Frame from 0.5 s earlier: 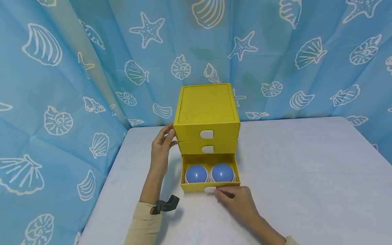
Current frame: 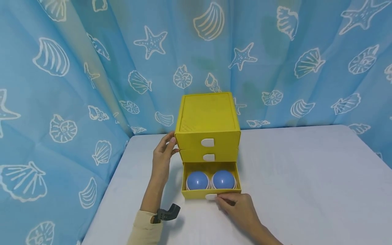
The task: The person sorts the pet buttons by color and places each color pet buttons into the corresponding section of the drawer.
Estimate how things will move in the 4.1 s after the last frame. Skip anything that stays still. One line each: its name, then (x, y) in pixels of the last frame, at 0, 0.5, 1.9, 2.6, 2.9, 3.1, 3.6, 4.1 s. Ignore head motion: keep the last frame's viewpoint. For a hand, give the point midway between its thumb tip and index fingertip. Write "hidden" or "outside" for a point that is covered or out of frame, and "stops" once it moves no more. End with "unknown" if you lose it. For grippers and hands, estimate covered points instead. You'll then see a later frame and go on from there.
yellow drawer with white handle: (211, 180) (211, 180) (211, 176) (211, 174) (210, 172) stops
right hand: (218, 196) (217, 195) (216, 187) (216, 181) (216, 178) (216, 178) (216, 176) (216, 174)

